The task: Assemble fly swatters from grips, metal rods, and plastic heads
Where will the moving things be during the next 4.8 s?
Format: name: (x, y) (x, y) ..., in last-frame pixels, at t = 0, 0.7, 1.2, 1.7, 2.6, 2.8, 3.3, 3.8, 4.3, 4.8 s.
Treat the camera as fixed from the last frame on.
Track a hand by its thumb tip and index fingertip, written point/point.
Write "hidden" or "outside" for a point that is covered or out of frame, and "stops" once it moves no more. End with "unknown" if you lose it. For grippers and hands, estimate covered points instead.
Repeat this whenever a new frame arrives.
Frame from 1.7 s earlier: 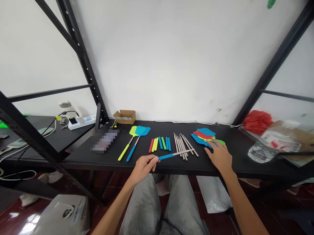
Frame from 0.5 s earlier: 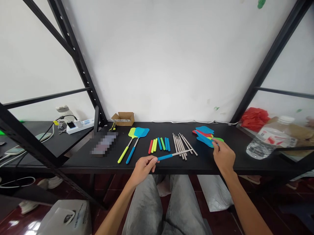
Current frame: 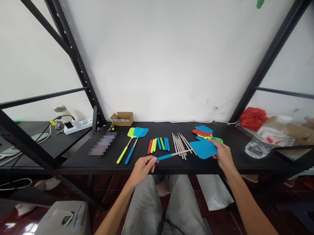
blue grip with metal rod: (172, 155) (172, 155) (171, 155) (170, 156) (172, 154) (172, 154) (171, 154) (169, 153) (165, 160) (136, 143)
blue swatter head: (204, 149) (190, 139) (184, 138) (193, 130) (203, 142) (206, 141) (204, 142) (203, 141) (195, 145) (148, 125)
left hand: (156, 158)/(153, 171) (155, 158)/(154, 171) (155, 158)/(155, 170) (155, 158)/(153, 171) (156, 157)/(156, 168) (156, 157)/(156, 168) (155, 157)/(156, 168) (156, 158)/(155, 169) (160, 163)/(160, 167) (133, 149)/(134, 148)
right hand: (213, 141)/(208, 141) (201, 143)/(201, 140) (186, 144)/(185, 130) (195, 129)/(197, 136) (203, 147)/(203, 146) (204, 146)/(205, 146) (204, 146)/(204, 145) (201, 146)/(201, 146) (194, 151)/(193, 151) (194, 148)/(188, 149)

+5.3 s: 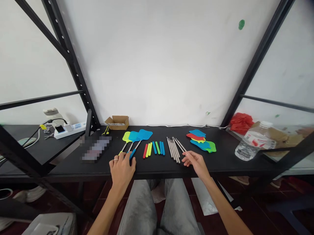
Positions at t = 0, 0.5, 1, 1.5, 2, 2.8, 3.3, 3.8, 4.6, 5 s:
red grip: (145, 151) (145, 151) (145, 151) (146, 151) (142, 155) (159, 162) (157, 162) (153, 164) (155, 165) (154, 160)
metal rod: (181, 146) (181, 146) (181, 146) (184, 146) (199, 148) (183, 155) (182, 155) (176, 158) (171, 161) (165, 148)
left hand: (133, 158)/(131, 153) (135, 159)/(134, 155) (147, 163)/(148, 160) (145, 161)/(147, 155) (138, 159)/(140, 154) (152, 166)/(157, 162) (150, 165)/(156, 161) (150, 165)/(155, 163) (150, 166)/(155, 164) (150, 163)/(153, 160)
right hand: (187, 152)/(183, 155) (186, 153)/(182, 156) (191, 150)/(191, 149) (187, 150)/(186, 152) (195, 149)/(195, 151) (181, 155)/(175, 156) (180, 155)/(174, 157) (176, 157)/(170, 158) (163, 169)/(159, 163) (194, 139)/(195, 138)

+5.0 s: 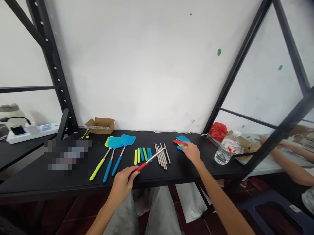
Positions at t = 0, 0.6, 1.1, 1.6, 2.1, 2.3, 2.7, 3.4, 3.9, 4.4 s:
red grip: (140, 168) (139, 169) (140, 171) (141, 171) (141, 171) (140, 171) (141, 171) (135, 166) (120, 162) (123, 166)
metal rod: (156, 155) (157, 156) (160, 162) (159, 161) (160, 161) (160, 162) (160, 162) (149, 156) (128, 151) (130, 151)
red swatter head: (179, 142) (180, 139) (182, 149) (181, 149) (182, 149) (182, 149) (184, 149) (166, 145) (136, 140) (137, 140)
left hand: (137, 172)/(140, 168) (136, 172)/(141, 169) (137, 173)/(141, 170) (137, 173)/(142, 170) (137, 173)/(142, 170) (137, 173)/(142, 170) (137, 173)/(143, 170) (132, 169)/(136, 165) (119, 165)/(121, 162) (139, 176)/(142, 164)
right hand: (181, 145)/(181, 144) (185, 142)/(185, 143) (178, 157)/(177, 156) (176, 157)/(174, 156) (176, 157)/(175, 156) (176, 157)/(174, 156) (176, 158)/(173, 158) (167, 161)/(165, 158) (165, 163)/(162, 163) (169, 165)/(167, 158)

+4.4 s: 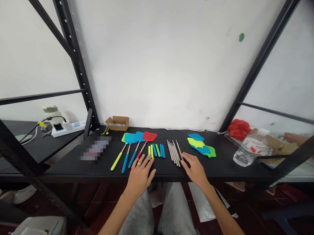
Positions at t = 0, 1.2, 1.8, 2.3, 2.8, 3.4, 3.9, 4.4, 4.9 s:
yellow-green grip: (149, 151) (149, 160) (157, 162) (158, 164) (159, 166) (157, 164) (156, 166) (153, 165) (153, 165)
metal rod: (179, 149) (188, 155) (193, 156) (183, 159) (181, 163) (175, 160) (172, 162) (166, 160) (166, 160)
left hand: (154, 170)/(155, 159) (149, 165)/(149, 167) (151, 166)/(155, 163) (151, 167)/(156, 165) (151, 167)/(157, 166) (150, 167)/(156, 165) (153, 168)/(156, 164) (152, 167)/(155, 166) (152, 168)/(154, 168)
right hand: (182, 161)/(180, 155) (189, 160)/(191, 168) (187, 155)/(182, 155) (182, 158)/(180, 159) (177, 164)/(173, 163) (185, 156)/(180, 158) (181, 158)/(177, 162) (194, 148)/(196, 144) (205, 139)/(206, 138)

